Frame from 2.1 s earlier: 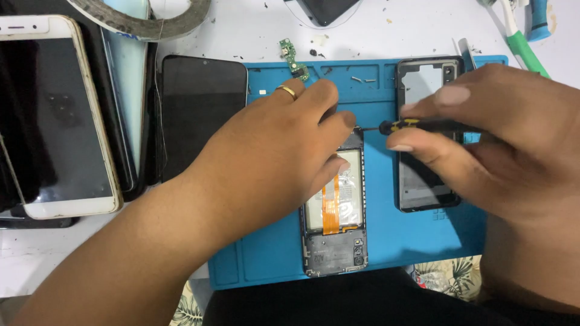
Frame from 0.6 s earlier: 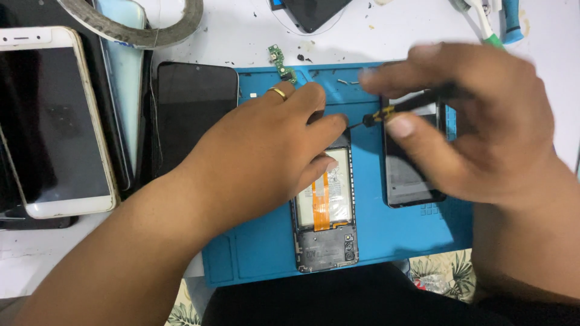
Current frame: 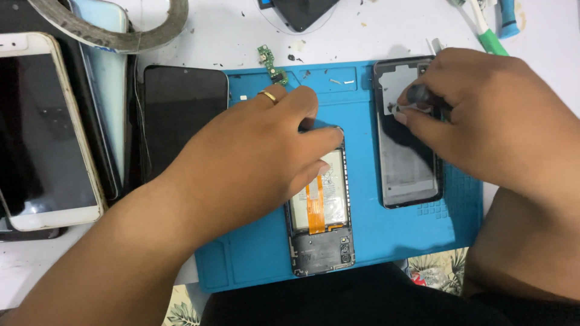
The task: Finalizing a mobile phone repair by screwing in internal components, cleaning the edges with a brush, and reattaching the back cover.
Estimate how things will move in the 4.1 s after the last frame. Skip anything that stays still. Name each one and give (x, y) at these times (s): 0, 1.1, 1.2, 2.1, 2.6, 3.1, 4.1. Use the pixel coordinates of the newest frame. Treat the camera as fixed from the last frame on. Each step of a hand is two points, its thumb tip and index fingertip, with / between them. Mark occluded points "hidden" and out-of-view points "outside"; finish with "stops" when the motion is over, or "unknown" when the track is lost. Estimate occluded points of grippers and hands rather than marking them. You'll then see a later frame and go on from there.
black and yellow precision screwdriver: (419, 95) (361, 146) (338, 157) (331, 167) (374, 140) (397, 109) (394, 120)
left hand: (314, 160)/(312, 149) (306, 170)/(300, 130) (269, 152)/(283, 139) (252, 137)/(273, 149) (271, 131)/(273, 147) (293, 130)/(272, 147) (293, 130)/(275, 145)
right hand: (409, 114)/(432, 108) (353, 159)/(351, 135) (325, 153)/(323, 140) (327, 158)/(303, 146) (347, 133)/(331, 121) (353, 117)/(353, 119) (361, 130)/(388, 67)

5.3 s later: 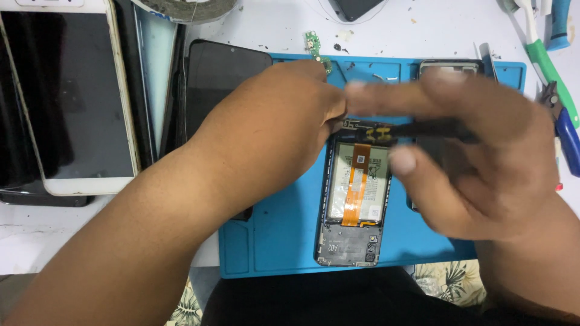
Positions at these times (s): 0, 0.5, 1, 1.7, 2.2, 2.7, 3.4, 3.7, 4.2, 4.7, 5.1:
black and yellow precision screwdriver: (417, 129) (402, 142) (409, 132) (402, 142) (489, 103) (564, 74) (469, 68) (455, 74) (448, 77) (437, 82) (468, 63)
left hand: (329, 118)/(335, 118) (316, 114)/(313, 140) (312, 115)/(327, 133) (304, 120)/(310, 139) (330, 141)/(329, 124) (324, 173)/(322, 127) (325, 174)/(314, 135) (325, 174)/(316, 131) (326, 175)/(317, 131) (326, 174)/(315, 133) (324, 174)/(312, 132)
right hand: (406, 160)/(435, 76) (375, 162)/(414, 125) (398, 152)/(421, 93) (371, 163)/(413, 123) (477, 122)/(435, 101) (559, 97)/(543, 51) (451, 79)/(469, 72) (438, 85)/(461, 80) (437, 92)/(457, 82) (439, 98)/(449, 79) (461, 73)/(480, 60)

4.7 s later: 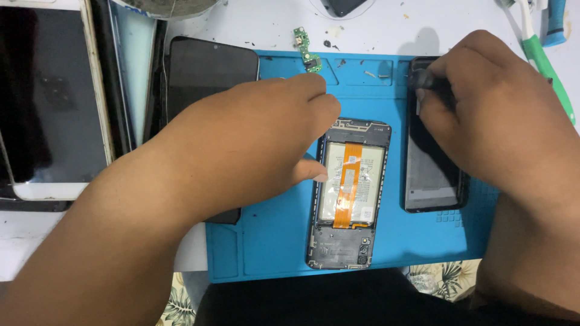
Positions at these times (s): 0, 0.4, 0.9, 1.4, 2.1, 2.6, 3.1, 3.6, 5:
black and yellow precision screwdriver: (430, 81) (461, 62) (420, 111) (365, 140) (363, 138) (457, 104) (439, 116) (439, 118) (422, 136)
left hand: (316, 177)/(304, 135) (315, 177)/(301, 134) (326, 182)/(313, 146) (327, 171)/(317, 140) (326, 163)/(310, 137) (321, 158)/(296, 146) (323, 156)/(303, 144) (323, 157)/(308, 139) (324, 157)/(298, 149)
right hand: (432, 98)/(441, 78) (454, 72)/(473, 59) (413, 113)/(408, 106) (373, 130)/(362, 121) (384, 130)/(352, 115) (486, 96)/(449, 87) (423, 116)/(409, 106) (417, 115)/(401, 115) (387, 150)/(413, 110)

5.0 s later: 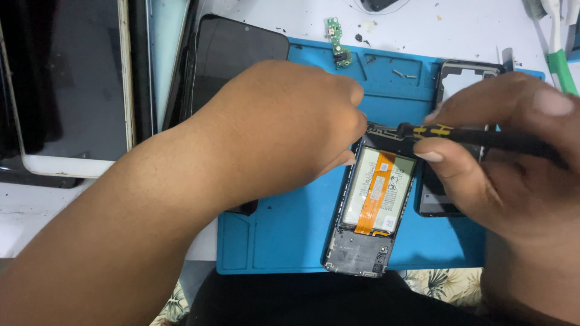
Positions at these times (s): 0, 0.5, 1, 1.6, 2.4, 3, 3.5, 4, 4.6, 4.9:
black and yellow precision screwdriver: (467, 136) (476, 124) (472, 124) (469, 120) (474, 119) (478, 111) (525, 77) (461, 81) (474, 77) (451, 102)
opened phone with exposed battery and orange flex cable: (372, 199) (373, 199) (374, 199) (375, 198) (375, 198) (376, 198) (379, 199) (382, 200) (379, 209) (375, 212)
left hand: (347, 154)/(320, 143) (348, 153)/(320, 141) (346, 150)/(319, 141) (348, 152)/(325, 136) (351, 154)/(332, 132) (346, 155)/(329, 134) (350, 160)/(357, 131) (350, 186)/(382, 140) (360, 208)/(354, 178) (333, 229)/(369, 183)
right hand: (428, 148)/(457, 108) (444, 138)/(542, 44) (427, 134)/(533, 73) (441, 134)/(518, 74) (434, 126)/(514, 72) (437, 121)/(529, 45) (505, 80)/(506, 71) (460, 94)/(467, 92) (478, 98)/(488, 80) (458, 126)/(469, 110)

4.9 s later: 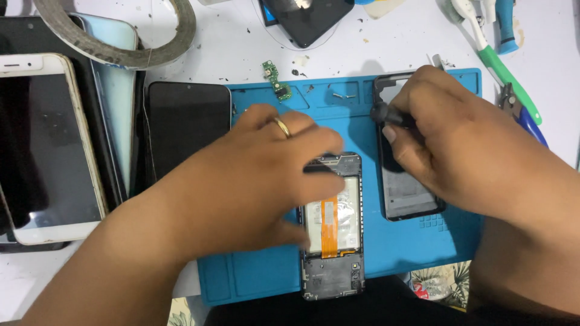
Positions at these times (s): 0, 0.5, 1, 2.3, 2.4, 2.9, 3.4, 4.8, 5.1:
black and yellow precision screwdriver: (388, 114) (380, 117) (360, 131) (357, 158) (358, 157) (404, 116) (456, 101) (414, 124) (409, 130)
opened phone with exposed battery and orange flex cable: (332, 225) (331, 220) (326, 198) stops
left hand: (298, 245)/(320, 200) (306, 269)/(337, 242) (322, 204)/(308, 156) (321, 188)/(316, 135) (320, 189)/(316, 134) (319, 180)/(323, 130) (315, 172)/(336, 127) (317, 177)/(313, 135) (318, 179)/(310, 138)
right hand: (398, 135)/(406, 119) (389, 136)/(397, 121) (363, 142)/(367, 140) (357, 149)/(342, 140) (360, 148)/(342, 139) (385, 116)/(368, 104) (410, 105)/(413, 115) (394, 134)/(437, 65) (395, 146)/(431, 76)

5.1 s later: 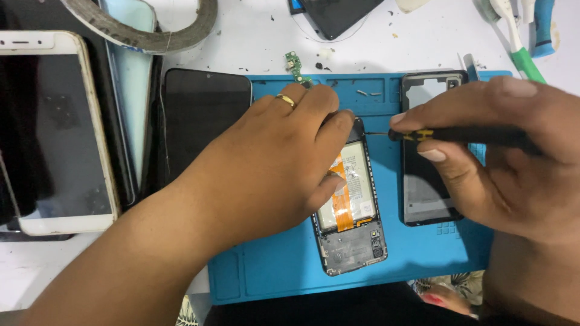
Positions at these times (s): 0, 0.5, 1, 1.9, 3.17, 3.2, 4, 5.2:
black and yellow precision screwdriver: (453, 135) (465, 116) (450, 131) (449, 116) (440, 128) (437, 128) (421, 133) (541, 80)
left hand: (338, 181)/(334, 137) (336, 178)/(329, 139) (335, 177)/(334, 134) (326, 159)/(309, 140) (324, 184)/(309, 145) (326, 185)/(310, 144) (334, 192)/(338, 145) (340, 208)/(359, 135)
right hand: (430, 151)/(494, 78) (423, 135)/(437, 90) (417, 151)/(506, 64) (423, 133)/(479, 55) (428, 140)/(463, 81) (423, 139)/(459, 87) (416, 159)/(442, 118) (570, 87)/(514, 65)

